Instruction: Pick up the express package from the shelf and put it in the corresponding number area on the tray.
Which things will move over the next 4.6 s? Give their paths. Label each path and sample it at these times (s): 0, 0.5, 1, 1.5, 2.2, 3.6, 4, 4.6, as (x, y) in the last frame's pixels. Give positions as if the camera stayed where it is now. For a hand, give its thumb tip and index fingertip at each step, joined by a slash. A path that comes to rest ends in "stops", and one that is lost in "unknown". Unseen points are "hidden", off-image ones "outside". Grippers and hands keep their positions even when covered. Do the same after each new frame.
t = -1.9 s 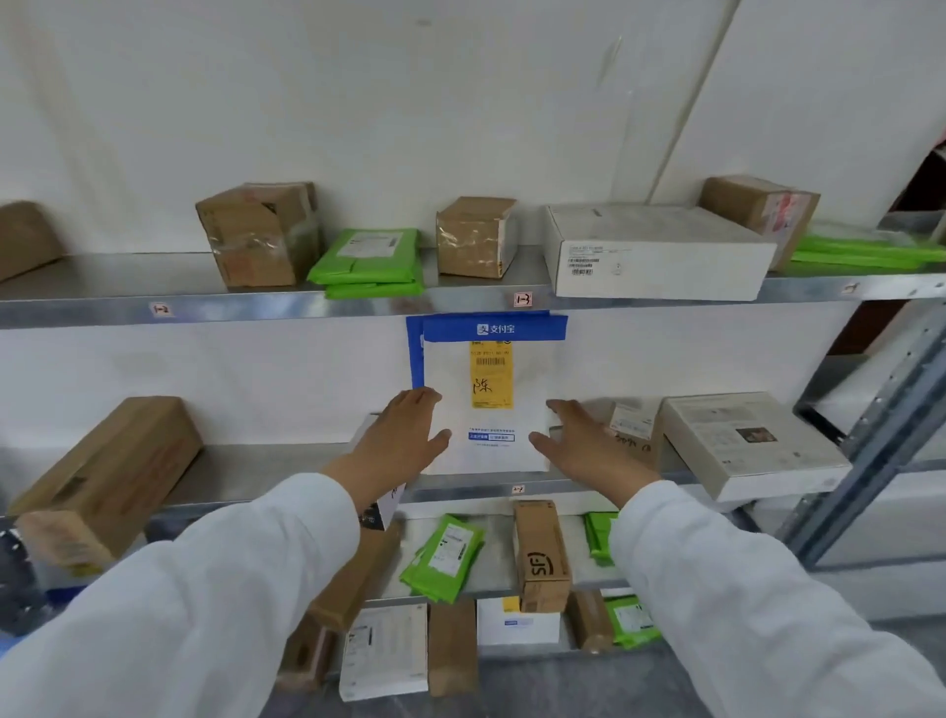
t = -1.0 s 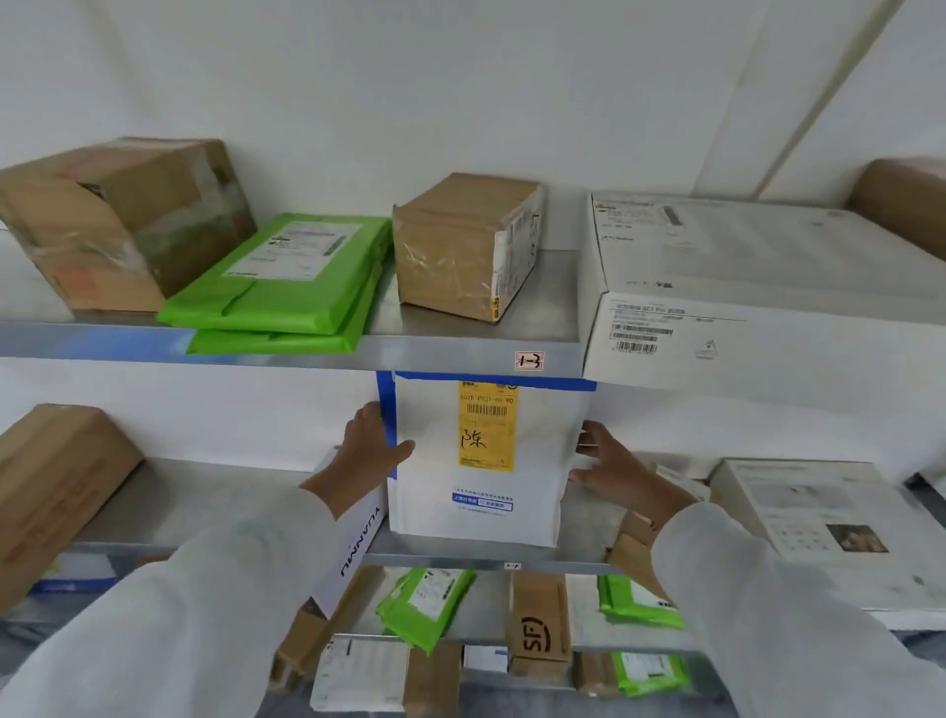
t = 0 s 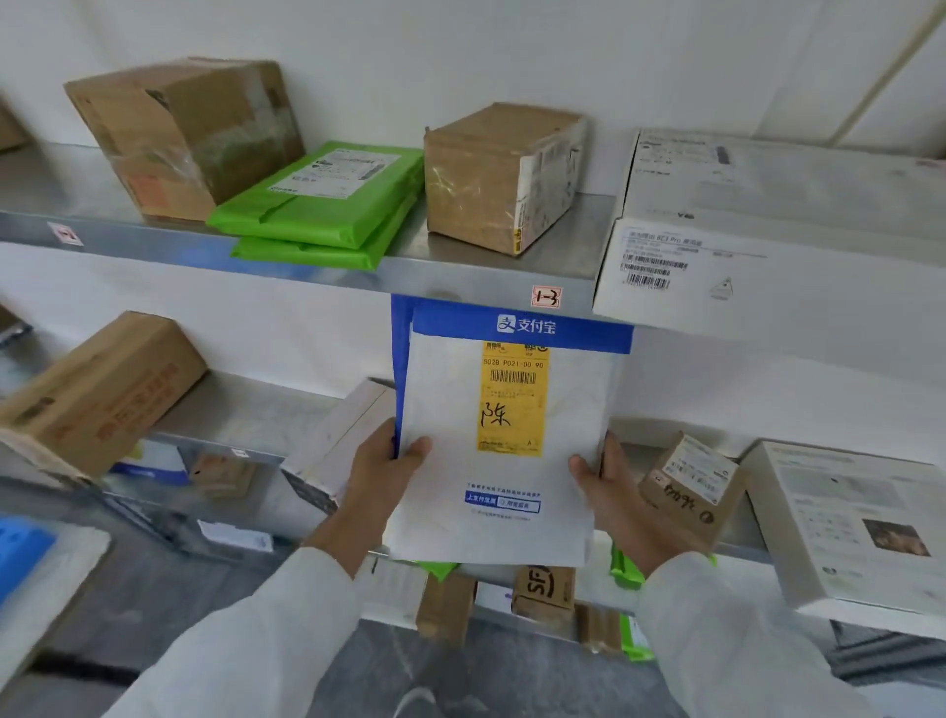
white and blue mailers with yellow label: (506, 432) (416, 556) outside hidden hidden hidden hidden hidden
left hand: (425, 440)/(424, 435) (327, 567)/(322, 552) outside unknown
right hand: (569, 458)/(574, 436) (490, 541)/(492, 517) outside unknown

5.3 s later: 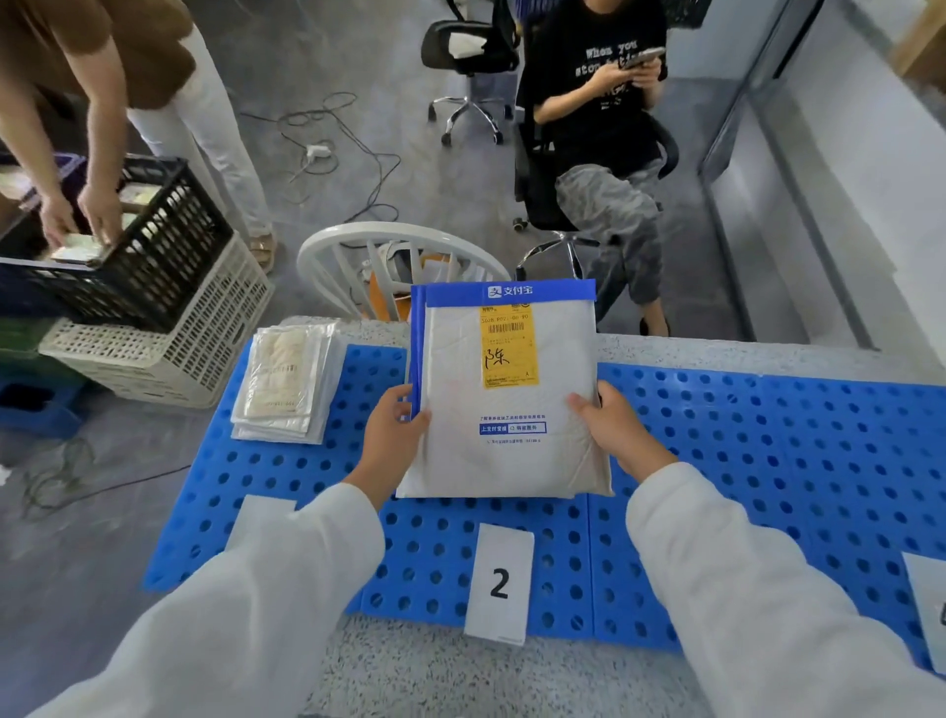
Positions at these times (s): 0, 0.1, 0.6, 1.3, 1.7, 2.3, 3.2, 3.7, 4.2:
white and blue mailers with yellow label: (506, 389) (505, 385) (485, 393) (496, 394) (496, 394) (496, 394) (496, 394) (496, 394) hidden
left hand: (426, 408)/(414, 388) (430, 402)/(417, 382) (412, 413)/(402, 393) (441, 377)/(443, 353) (561, 431)/(569, 354) outside unknown
right hand: (569, 389)/(573, 388) (568, 383)/(574, 382) (535, 399)/(550, 395) (565, 388)/(585, 378) (714, 508)/(777, 459) outside unknown

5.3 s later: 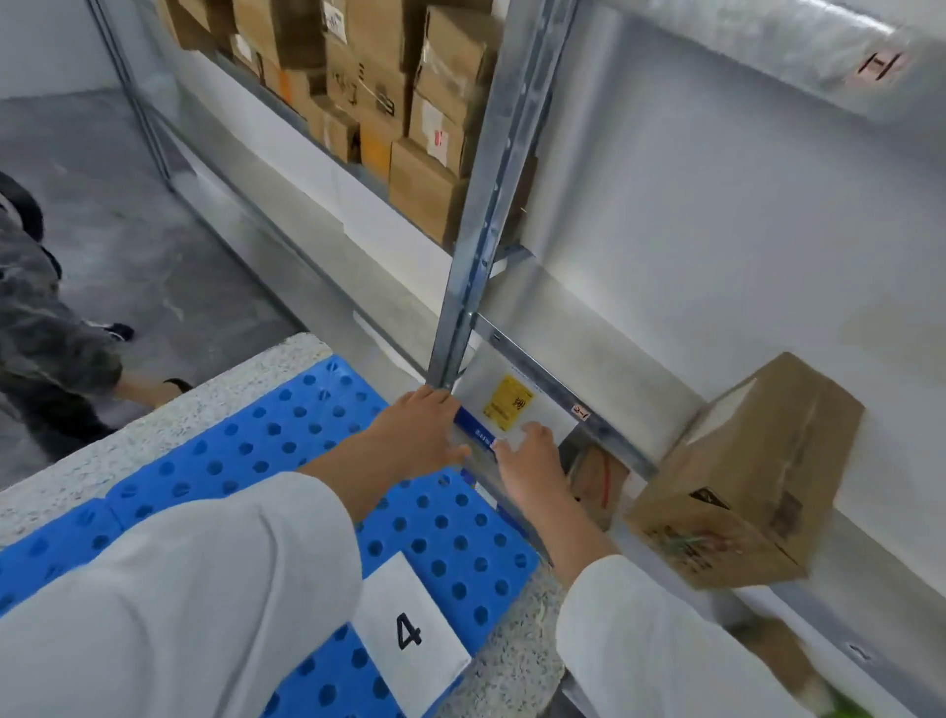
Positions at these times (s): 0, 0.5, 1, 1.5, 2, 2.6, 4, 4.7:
white and blue mailers with yellow label: (510, 403) (510, 403) (515, 412) (511, 421) (492, 413) (450, 196) hidden hidden
left hand: (472, 443)/(459, 400) (503, 417)/(494, 389) (497, 411)/(492, 394) (460, 397)/(441, 381) (413, 379)/(399, 371) outside unknown
right hand: (498, 435)/(519, 426) (531, 432)/(566, 438) (543, 409)/(553, 421) (537, 444)/(541, 451) (542, 450)/(565, 438) unknown

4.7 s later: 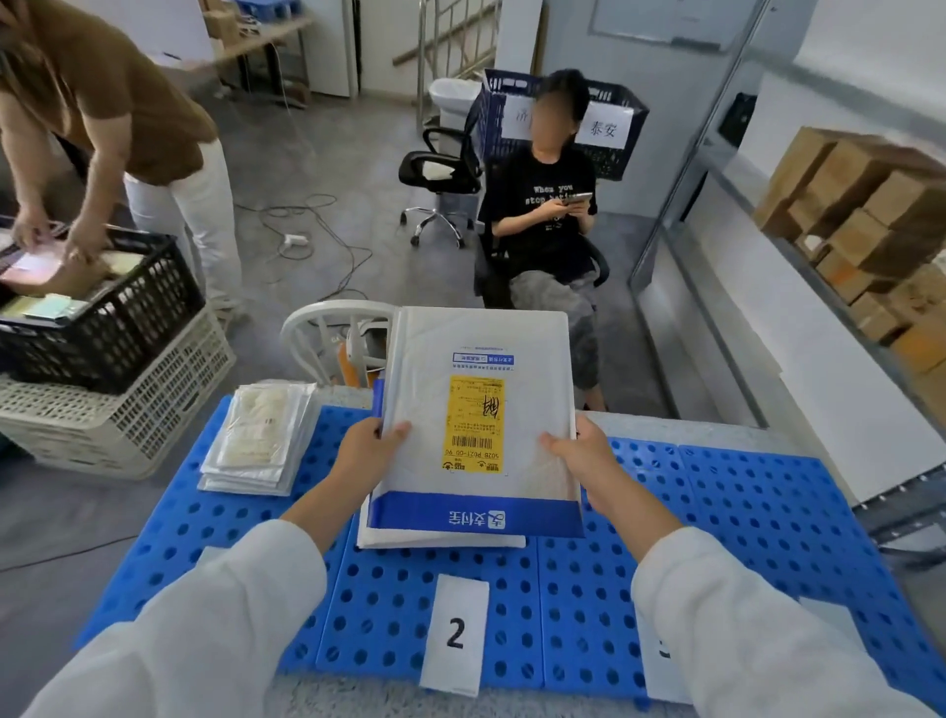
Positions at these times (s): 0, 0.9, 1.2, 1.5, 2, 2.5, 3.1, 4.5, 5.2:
white and blue mailers with yellow label: (477, 420) (449, 442) (448, 442) (456, 433) (456, 433) (456, 433) hidden hidden hidden
left hand: (405, 421)/(399, 438) (402, 457)/(382, 459) (391, 465)/(374, 463) (410, 426)/(411, 407) (641, 483)/(644, 431) outside unknown
right hand: (541, 432)/(549, 420) (501, 448)/(516, 434) (500, 446)/(524, 418) (509, 426)/(525, 424) (729, 520)/(765, 483) outside unknown

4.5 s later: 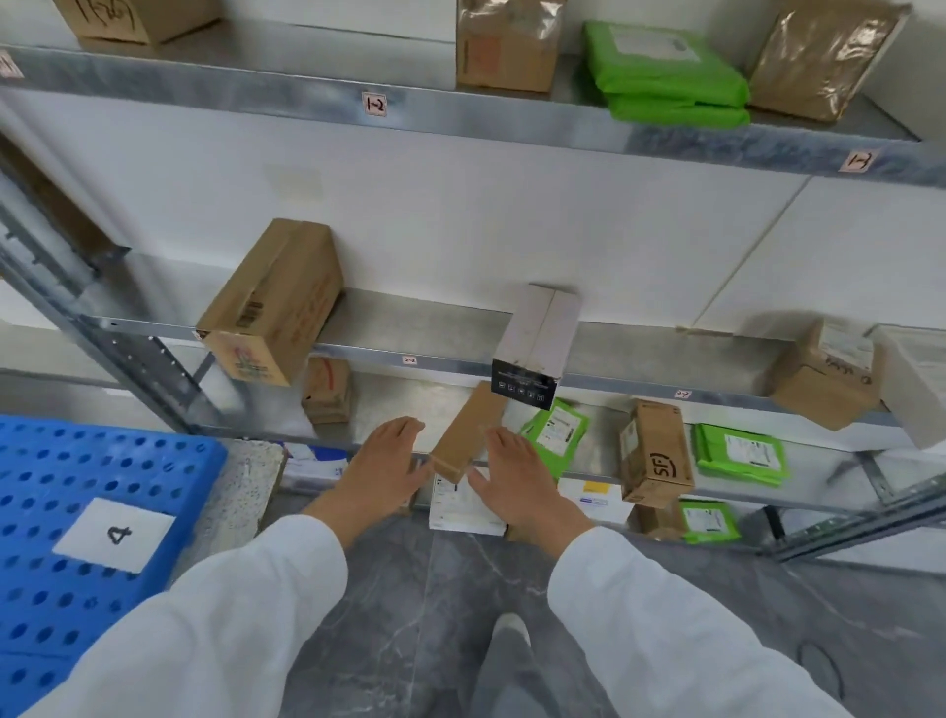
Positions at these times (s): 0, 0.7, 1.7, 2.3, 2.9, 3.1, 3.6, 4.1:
blue Alipay envelopes with white label: (315, 463) (315, 463) (315, 463) (309, 461) (306, 500) (321, 506) (340, 529) (384, 556)
left hand: (435, 460)/(425, 420) (378, 442)/(361, 417) (329, 493)/(314, 479) (296, 520)/(276, 510) (271, 521)/(275, 523) (297, 544)/(303, 542) (310, 566)/(314, 566) (340, 589)/(347, 601)
right hand: (465, 462)/(483, 429) (401, 421)/(404, 399) (341, 458)/(351, 442) (327, 453)/(331, 460) (324, 480)/(327, 475) (335, 477)/(338, 472) (359, 501)/(360, 496) (410, 541)/(413, 535)

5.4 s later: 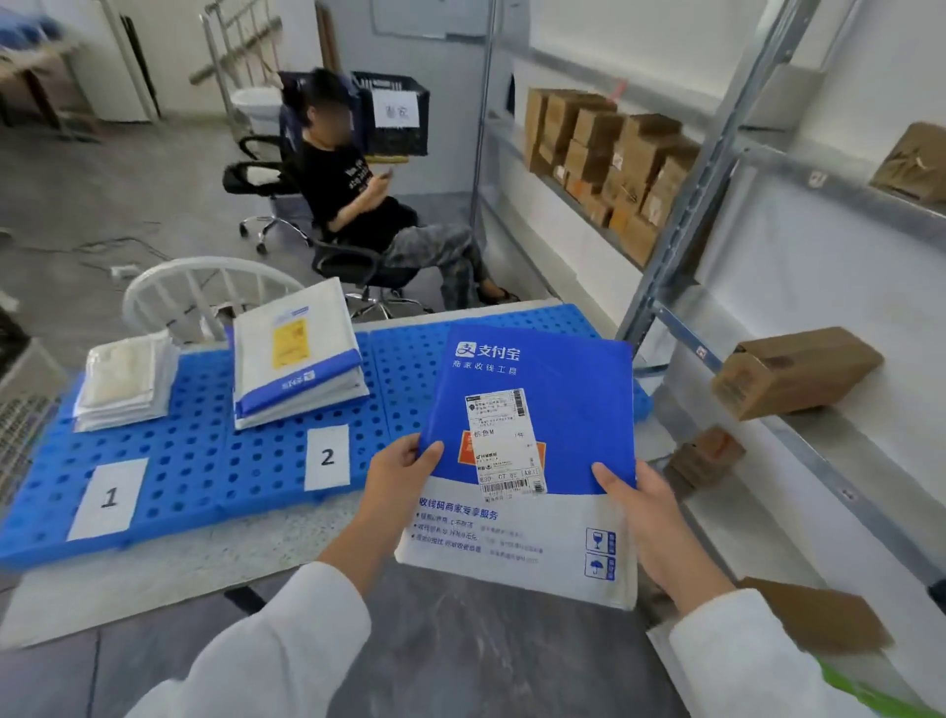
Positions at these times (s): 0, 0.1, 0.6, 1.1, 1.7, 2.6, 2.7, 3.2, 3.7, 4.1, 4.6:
blue Alipay envelopes with white label: (525, 463) (489, 444) (357, 381) (308, 318) (271, 301) (295, 327) (296, 328) (287, 332) (287, 332) (287, 332) hidden
left hand: (440, 441)/(442, 449) (403, 428)/(406, 434) (276, 391)/(281, 392) (232, 328)/(234, 336) (211, 315)/(215, 322) (244, 350)/(244, 351) (247, 354)/(241, 353) (248, 310)/(254, 295) (330, 294)/(340, 258) (515, 481)/(544, 413) outside
right hand: (593, 464)/(596, 458) (555, 441)/(557, 435) (420, 370)/(424, 365) (354, 305)/(362, 301) (312, 288)/(324, 281) (338, 317)/(349, 308) (335, 320)/(351, 306) (323, 304)/(339, 291) (407, 311)/(441, 282) (597, 607)/(679, 565) outside

